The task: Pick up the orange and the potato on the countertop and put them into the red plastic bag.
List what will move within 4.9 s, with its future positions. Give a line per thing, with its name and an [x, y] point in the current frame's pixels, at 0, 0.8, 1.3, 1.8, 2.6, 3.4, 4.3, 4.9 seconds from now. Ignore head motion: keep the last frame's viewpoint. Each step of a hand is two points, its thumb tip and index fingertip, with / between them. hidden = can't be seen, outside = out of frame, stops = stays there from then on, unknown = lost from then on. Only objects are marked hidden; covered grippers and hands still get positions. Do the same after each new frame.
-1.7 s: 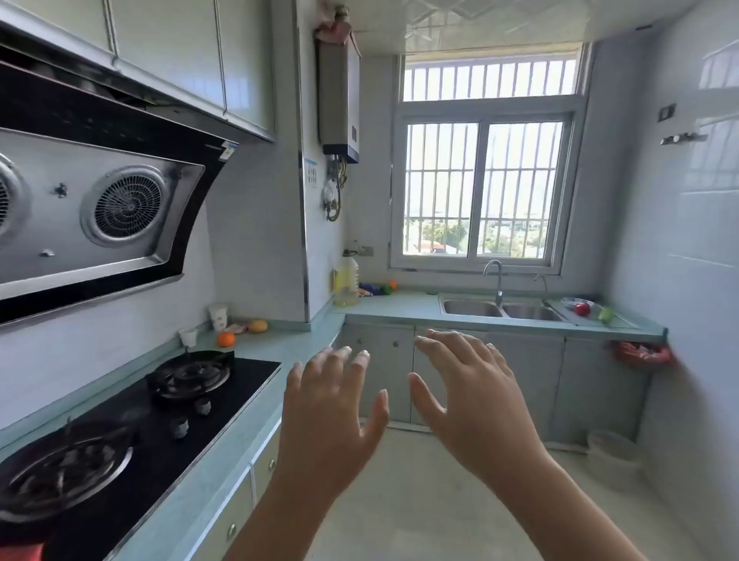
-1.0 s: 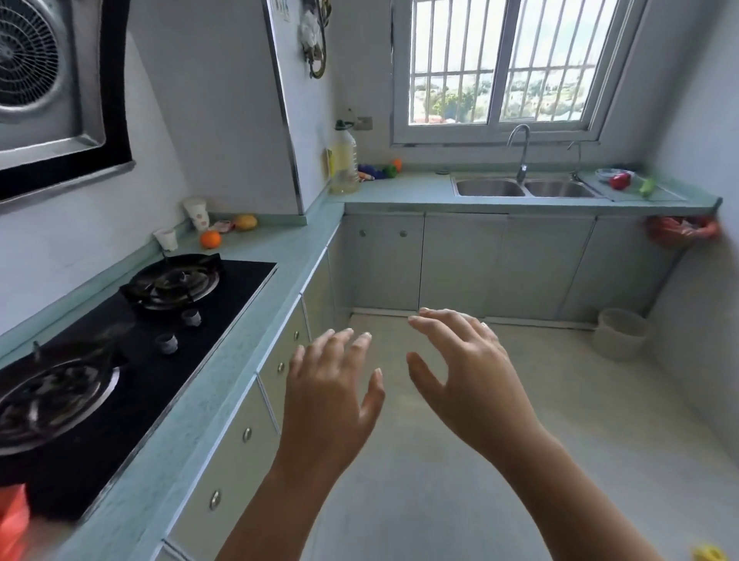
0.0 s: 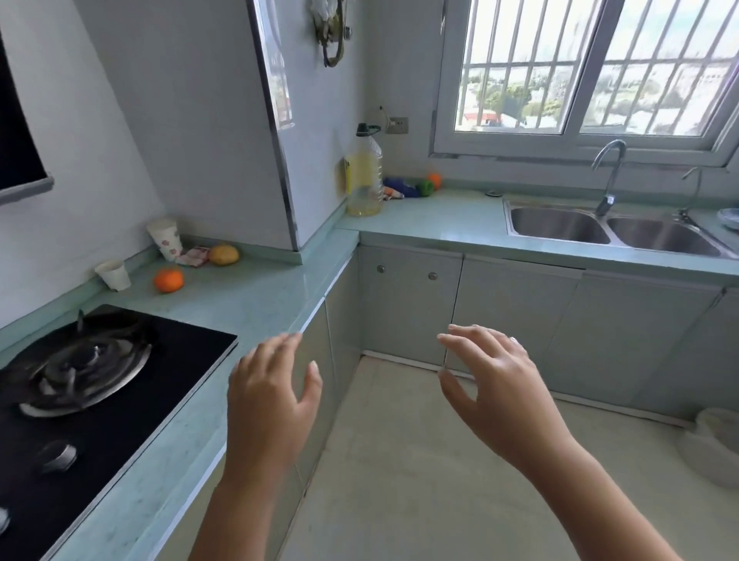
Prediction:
small orange: [169, 280] [169, 280] [169, 280] [169, 280] [169, 280] [174, 281] [173, 258] [175, 322]
potato: [223, 254] [223, 254] [223, 254] [223, 254] [223, 254] [218, 254] [186, 247] [171, 287]
left hand: [309, 362]/[297, 341] [366, 225]/[358, 222] [307, 216]/[296, 215] [222, 242]/[213, 244] [186, 270]/[172, 259] [188, 282]/[171, 273] [188, 251]/[156, 249] [187, 311]/[149, 305]
right hand: [444, 368]/[439, 344] [391, 223]/[388, 219] [322, 211]/[320, 210] [241, 234]/[240, 230] [221, 252]/[216, 246] [218, 263]/[211, 249] [192, 258]/[170, 241] [183, 306]/[142, 280]

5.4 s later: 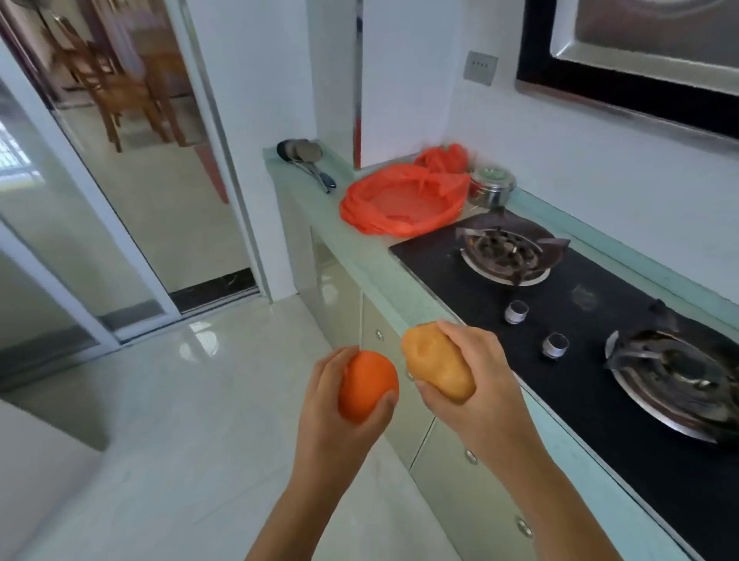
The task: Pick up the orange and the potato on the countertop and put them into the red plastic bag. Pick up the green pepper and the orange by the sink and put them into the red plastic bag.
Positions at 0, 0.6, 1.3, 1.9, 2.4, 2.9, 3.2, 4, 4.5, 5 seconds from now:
small orange: [367, 386] [347, 247] [291, 178] [312, 151] [378, 163] [405, 183] stops
potato: [439, 361] [395, 229] [335, 172] [351, 148] [409, 169] [426, 182] [425, 188] stops
left hand: [398, 396]/[366, 350] [367, 250]/[340, 218] [304, 178]/[291, 164] [319, 152]/[316, 141] [383, 162]/[388, 157] [408, 186]/[412, 180] [411, 189]/[416, 180] [401, 178]/[407, 175] [383, 166]/[395, 164] [364, 171]/[381, 168]
right hand: [412, 384]/[433, 320] [380, 246]/[392, 205] [323, 182]/[335, 156] [341, 156]/[355, 134] [398, 171]/[418, 157] [416, 187]/[432, 173] [413, 195]/[431, 179] [412, 178]/[426, 175] [388, 163]/[404, 165] [357, 183]/[374, 183]

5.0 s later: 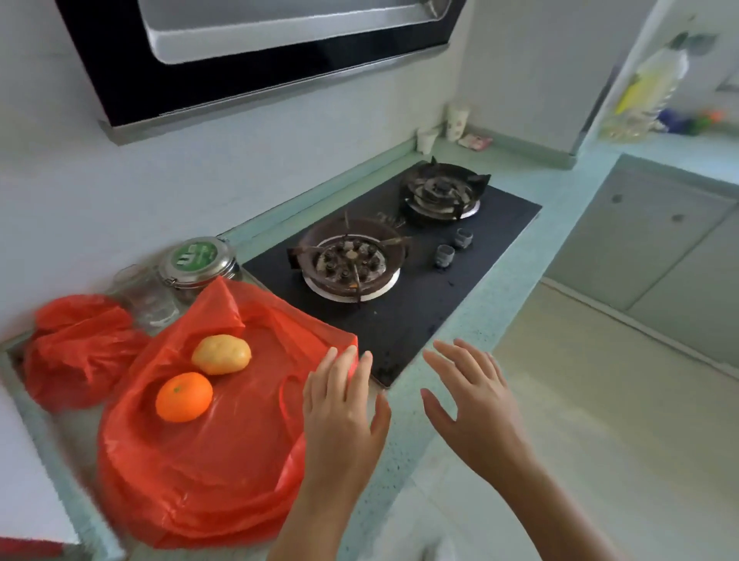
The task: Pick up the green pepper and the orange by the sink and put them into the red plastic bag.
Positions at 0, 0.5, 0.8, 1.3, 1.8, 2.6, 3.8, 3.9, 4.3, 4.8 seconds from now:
left hand: [379, 388]/[365, 353] [620, 354]/[613, 319] outside outside outside outside [736, 107]/[726, 108] [731, 106]/[722, 107] [719, 107]/[712, 106] [718, 112]/[707, 114]
right hand: [425, 390]/[426, 353] [710, 372]/[708, 351] outside outside outside outside outside outside [732, 104]/[734, 103] [719, 114]/[724, 108]

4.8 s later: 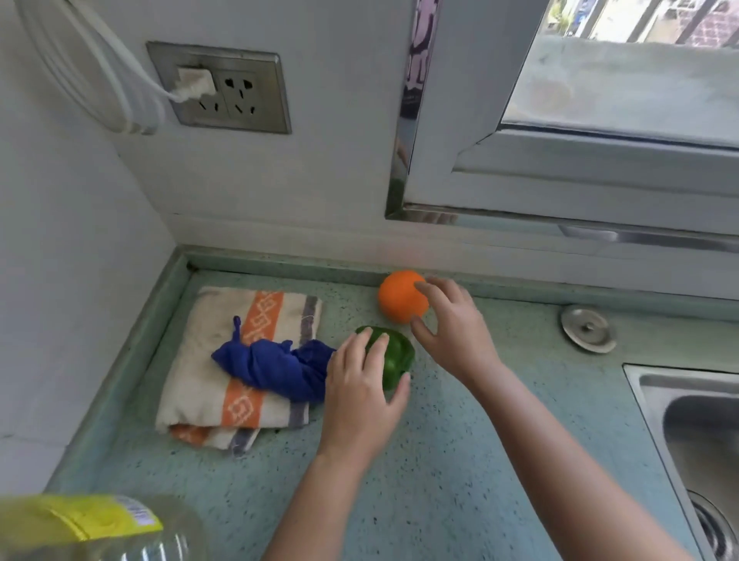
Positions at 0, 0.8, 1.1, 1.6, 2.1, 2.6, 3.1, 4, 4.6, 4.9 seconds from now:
green bell pepper: [385, 356] [388, 353] [407, 387] [431, 474] outside outside hidden hidden hidden hidden
large orange: [403, 297] [403, 299] [438, 332] [499, 457] outside outside hidden hidden hidden hidden
left hand: [404, 371]/[381, 340] [409, 362]/[385, 325] [428, 398]/[403, 356] [446, 470]/[418, 431] outside outside unknown
right hand: [413, 317]/[419, 284] [388, 305]/[406, 272] [420, 343]/[436, 305] [479, 479]/[499, 427] outside/[549, 554] outside unknown

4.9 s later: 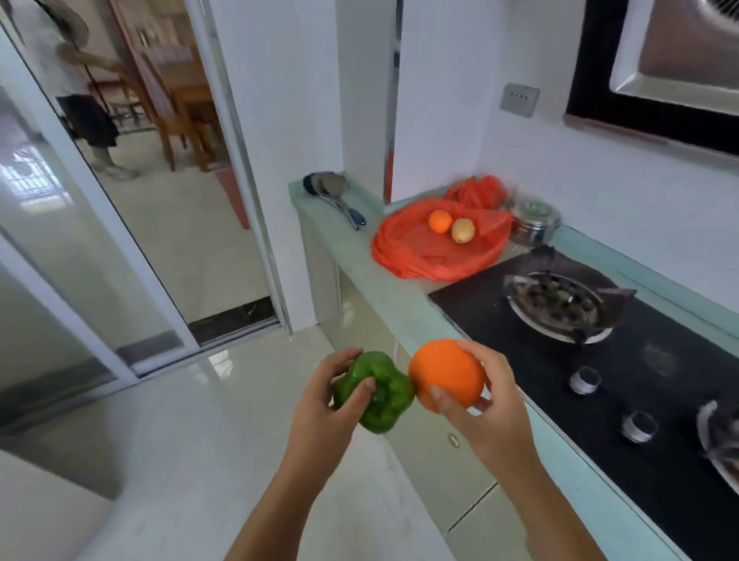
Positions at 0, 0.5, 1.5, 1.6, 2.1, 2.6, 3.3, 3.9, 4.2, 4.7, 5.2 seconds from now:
green bell pepper: [374, 391] [317, 302] [368, 209] [381, 206] [417, 215] [431, 217] [439, 210] [439, 225] stops
large orange: [446, 376] [360, 282] [401, 206] [419, 207] [461, 229] [467, 233] stops
left hand: [370, 382]/[369, 352] [313, 295]/[314, 275] [368, 205]/[373, 195] [382, 203]/[387, 192] [423, 213]/[426, 206] [434, 216]/[437, 207] [444, 208]/[447, 202] [443, 234]/[445, 216] [445, 230]/[444, 213] [439, 214]/[444, 204] [436, 208]/[447, 203]
right hand: [436, 394]/[457, 342] [348, 289]/[366, 264] [389, 210]/[406, 191] [409, 210]/[425, 193] [449, 228]/[469, 219] [456, 231]/[476, 223] [459, 230]/[482, 223] [457, 232]/[481, 223] [459, 232]/[483, 223] [455, 233]/[474, 224] [443, 223]/[462, 218]

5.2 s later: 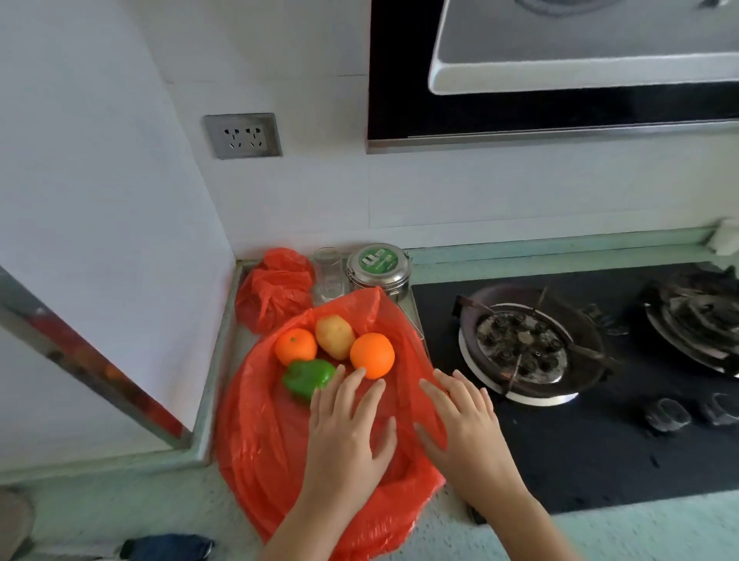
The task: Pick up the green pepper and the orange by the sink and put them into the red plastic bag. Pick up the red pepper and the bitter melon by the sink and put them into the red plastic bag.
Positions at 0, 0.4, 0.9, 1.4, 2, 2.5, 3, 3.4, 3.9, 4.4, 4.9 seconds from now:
left hand: [388, 416]/[381, 384] [415, 503]/[413, 451] outside unknown
right hand: [415, 422]/[421, 383] [463, 529]/[482, 475] outside unknown

